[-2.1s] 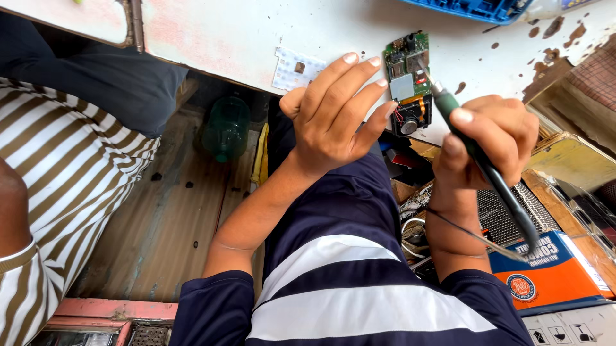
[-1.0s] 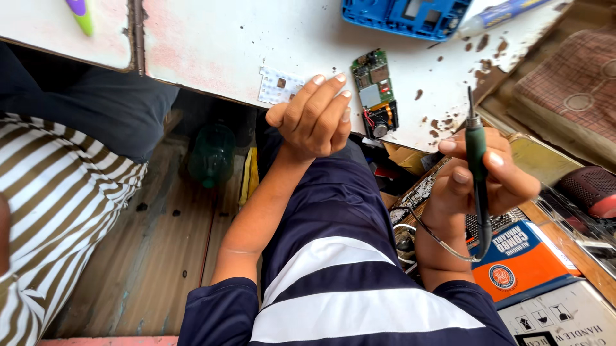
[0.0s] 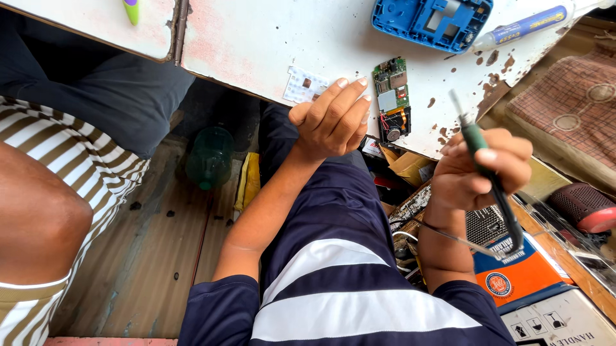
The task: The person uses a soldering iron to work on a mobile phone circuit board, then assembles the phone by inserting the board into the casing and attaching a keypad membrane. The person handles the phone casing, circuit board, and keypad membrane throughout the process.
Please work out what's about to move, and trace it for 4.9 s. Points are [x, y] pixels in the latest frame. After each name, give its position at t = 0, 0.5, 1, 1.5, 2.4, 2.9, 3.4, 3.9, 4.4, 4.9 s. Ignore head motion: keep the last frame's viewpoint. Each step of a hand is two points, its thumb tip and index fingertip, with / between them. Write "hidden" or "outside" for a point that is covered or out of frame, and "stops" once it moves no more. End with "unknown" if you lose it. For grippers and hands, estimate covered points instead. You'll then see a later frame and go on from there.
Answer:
green and black soldering iron: [484, 163] [430, 138] [424, 129] [423, 123] [425, 124] [423, 124] [424, 123] [424, 123] [423, 121] [435, 127]
left hand: [366, 116]/[368, 98] [382, 113]/[373, 94] [377, 115]/[370, 93] [375, 111]/[373, 91] stops
right hand: [478, 187]/[484, 153] [409, 131]/[427, 119] [406, 130]/[424, 115] [406, 125]/[425, 111] [409, 126]/[429, 114] [407, 126]/[427, 113] [409, 127]/[428, 114] [409, 128]/[428, 112] [406, 128]/[426, 113] [429, 129]/[446, 117]

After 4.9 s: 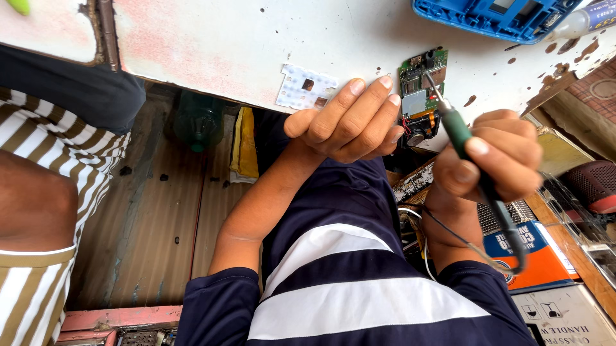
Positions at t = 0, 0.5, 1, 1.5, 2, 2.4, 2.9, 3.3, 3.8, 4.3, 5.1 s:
green and black soldering iron: [474, 161] [529, 157] [498, 158] [489, 158] [489, 157] [490, 156] [489, 154] [489, 156] stops
right hand: [466, 165]/[490, 147] [518, 186]/[528, 135] [474, 158]/[498, 124] [456, 160]/[488, 123] [461, 162]/[489, 124] [463, 157]/[488, 123] [462, 158]/[490, 121] [461, 162]/[489, 124] [459, 161]/[487, 123] stops

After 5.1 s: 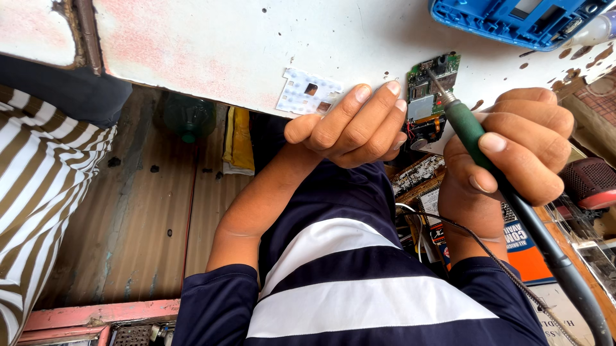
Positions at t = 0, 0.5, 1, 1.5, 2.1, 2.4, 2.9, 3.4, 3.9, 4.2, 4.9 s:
right hand: [469, 183]/[498, 143] [470, 179]/[501, 142] [466, 172]/[498, 142] [464, 172]/[496, 142] [465, 177]/[499, 142] [464, 178]/[497, 143] [468, 181]/[499, 143] [468, 181]/[498, 144] [466, 172]/[498, 140] [467, 168]/[498, 141] [464, 166]/[497, 136]

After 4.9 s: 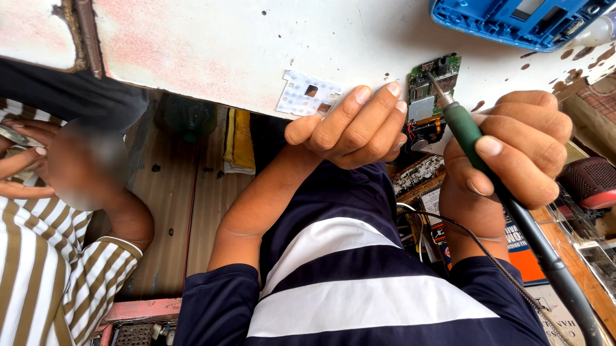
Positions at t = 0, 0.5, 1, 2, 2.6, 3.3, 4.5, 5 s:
green and black soldering iron: [498, 182] [500, 181] [504, 185] [510, 195] [594, 323] outside hidden hidden
left hand: [392, 141]/[403, 105] [393, 141]/[404, 105] [397, 142]/[405, 107] [396, 147]/[404, 113] [419, 149]/[426, 122] [497, 106]/[509, 92] outside outside
right hand: [462, 171]/[496, 142] [462, 170]/[494, 145] [469, 180]/[500, 146] [477, 203]/[504, 164] [575, 327]/[613, 300] outside outside unknown

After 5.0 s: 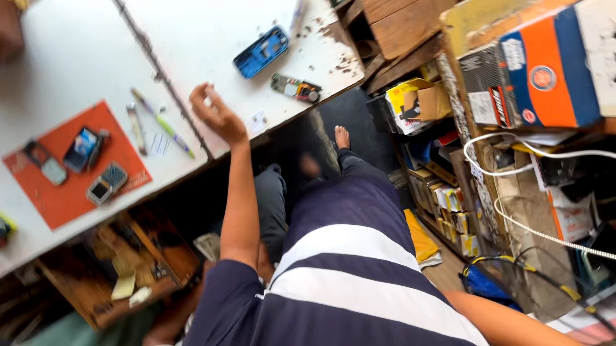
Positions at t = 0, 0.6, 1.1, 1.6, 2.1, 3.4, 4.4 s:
green phone circuit board: [295, 88] [312, 98] [324, 90] [349, 52] [329, 66] [324, 79] [326, 81]
blue phone back casing: [261, 52] [261, 52] [261, 52] [290, 62] [270, 111] [238, 181] [298, 191]
left hand: [209, 89]/[209, 81] [227, 116]/[229, 109] [285, 98]/[260, 88] [301, 91]/[278, 62] [301, 101]/[278, 98] [323, 174]/[310, 124] [361, 227]/[333, 108]

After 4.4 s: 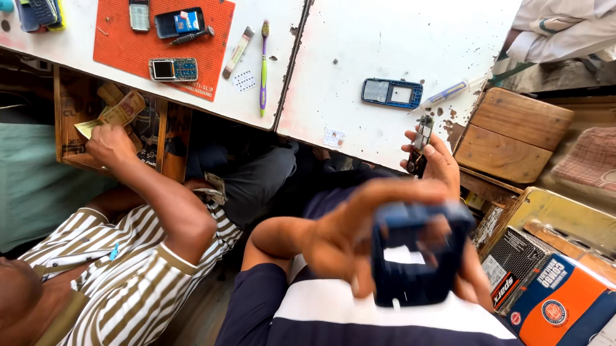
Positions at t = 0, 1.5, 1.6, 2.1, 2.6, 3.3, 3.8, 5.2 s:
green phone circuit board: [421, 144] [388, 141] [388, 141] [384, 136] [382, 158] [381, 158] [372, 159] [361, 129]
blue phone back casing: [419, 253] [377, 141] [378, 141] [382, 135] [384, 157] [383, 156] [374, 158] [362, 127]
left hand: [360, 283]/[428, 180] [382, 168]/[378, 121] [383, 168]/[379, 121] [378, 151]/[378, 116] [374, 146]/[382, 126] [378, 146]/[385, 131] [376, 143]/[378, 132] [365, 145]/[355, 117]
right hand: [427, 147]/[417, 131] [387, 163]/[393, 140] [386, 163]/[393, 139] [383, 161]/[386, 136] [391, 152]/[396, 129] [394, 145]/[391, 134] [382, 153]/[385, 138] [373, 151]/[371, 138]

